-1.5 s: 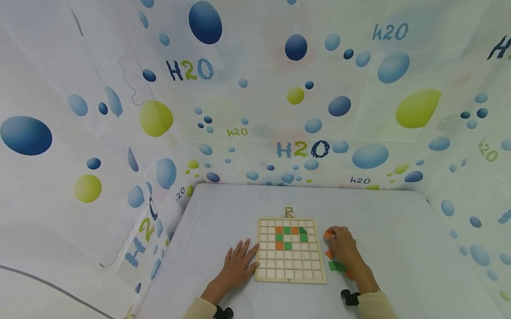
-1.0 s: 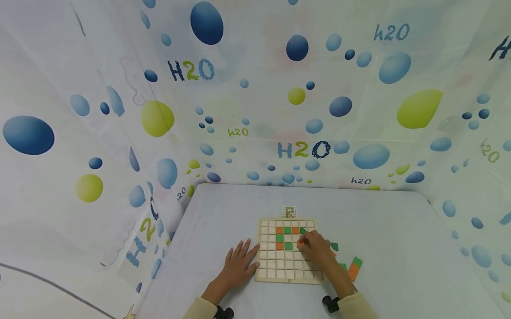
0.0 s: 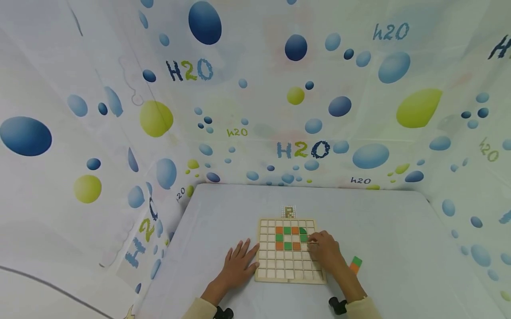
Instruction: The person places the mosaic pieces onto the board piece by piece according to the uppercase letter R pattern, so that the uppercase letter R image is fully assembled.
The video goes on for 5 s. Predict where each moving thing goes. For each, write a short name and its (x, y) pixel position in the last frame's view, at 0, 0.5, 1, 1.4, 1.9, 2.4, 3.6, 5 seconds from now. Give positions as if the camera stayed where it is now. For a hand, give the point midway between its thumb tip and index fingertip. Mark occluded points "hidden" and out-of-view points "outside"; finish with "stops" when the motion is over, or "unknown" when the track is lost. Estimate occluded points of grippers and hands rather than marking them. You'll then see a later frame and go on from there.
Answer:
green rounded corner tile: (334, 246) (335, 245) (337, 242) (336, 242) (327, 240) (307, 248) stops
green square tile: (357, 261) (357, 261) (357, 261) (357, 261) (357, 261) (357, 261) (357, 261) (346, 247)
right hand: (303, 244) (328, 245) (328, 243) (329, 244) (318, 242) (300, 248) (319, 247) (340, 247)

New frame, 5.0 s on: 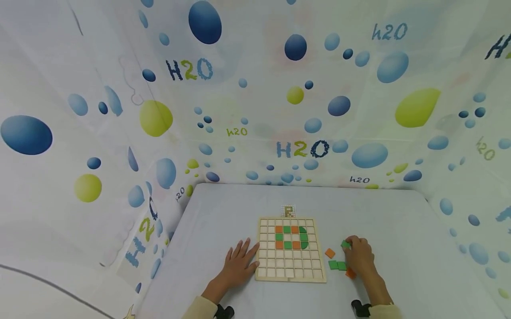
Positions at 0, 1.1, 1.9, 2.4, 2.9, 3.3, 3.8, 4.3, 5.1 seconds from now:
green square tile: (346, 245) (284, 251) (280, 254) stops
orange square tile: (355, 266) (355, 266) (355, 266) (355, 265) (355, 263) (351, 257) (343, 250) (333, 244) (296, 251)
right hand: (340, 245) (277, 253) (275, 256) (326, 257) (348, 262) (343, 258) (336, 251) (326, 245) (289, 251)

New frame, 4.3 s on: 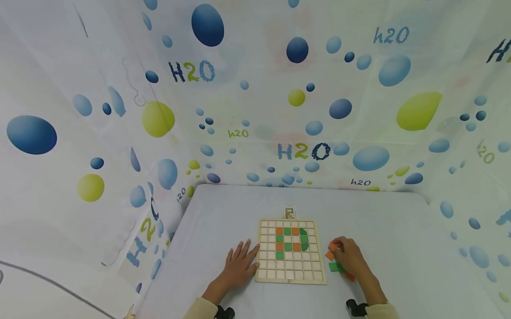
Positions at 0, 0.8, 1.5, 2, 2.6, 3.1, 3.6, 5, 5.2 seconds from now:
orange square tile: (334, 246) (297, 252) (289, 256) stops
right hand: (326, 246) (290, 252) (282, 258) (282, 260) (315, 249) (326, 254) (329, 256) (324, 268) (323, 268)

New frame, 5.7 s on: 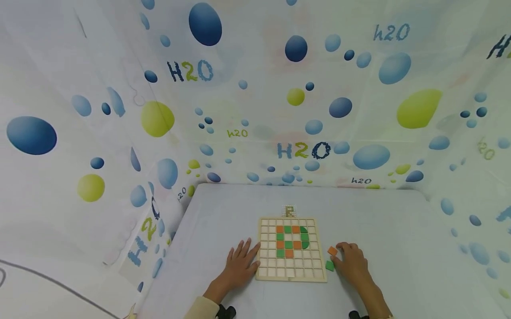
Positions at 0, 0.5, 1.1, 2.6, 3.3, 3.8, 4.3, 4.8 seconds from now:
orange square tile: (332, 251) (329, 247) (298, 253) (282, 261) stops
right hand: (328, 254) (323, 248) (290, 252) (292, 265) (346, 272) (348, 266) (344, 264) (337, 269)

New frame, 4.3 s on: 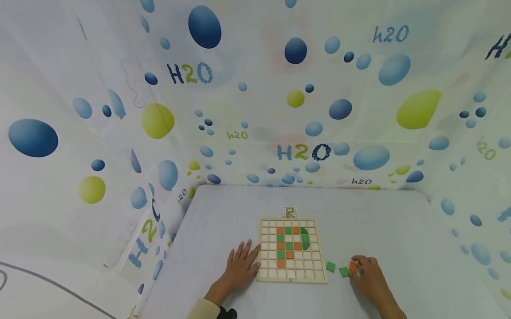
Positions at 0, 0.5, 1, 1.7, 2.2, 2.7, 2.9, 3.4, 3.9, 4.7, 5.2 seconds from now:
green square tile: (344, 272) (341, 270) (339, 267) (308, 259) (301, 264) stops
green square tile: (331, 267) (331, 267) (331, 267) (331, 267) (331, 267) (331, 267) (331, 267) (331, 266) (333, 265) (325, 268) (292, 273)
right hand: (344, 267) (337, 272) (333, 268) (299, 260) (293, 266) (292, 269) (292, 268) (317, 266) (324, 267) (315, 270) (284, 277)

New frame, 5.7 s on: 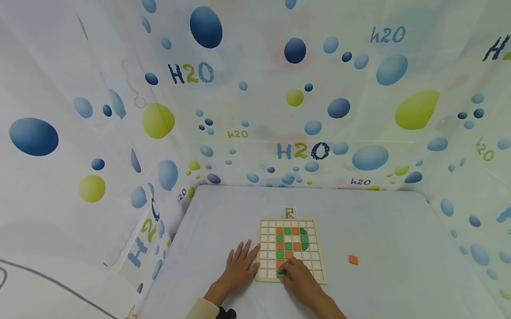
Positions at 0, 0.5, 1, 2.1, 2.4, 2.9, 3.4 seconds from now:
orange square tile: (353, 260) (353, 260) hidden (340, 267) (332, 271) (315, 273) (309, 274)
right hand: (273, 278) (276, 275) (334, 257) (332, 268) (323, 270) (306, 273) (300, 277)

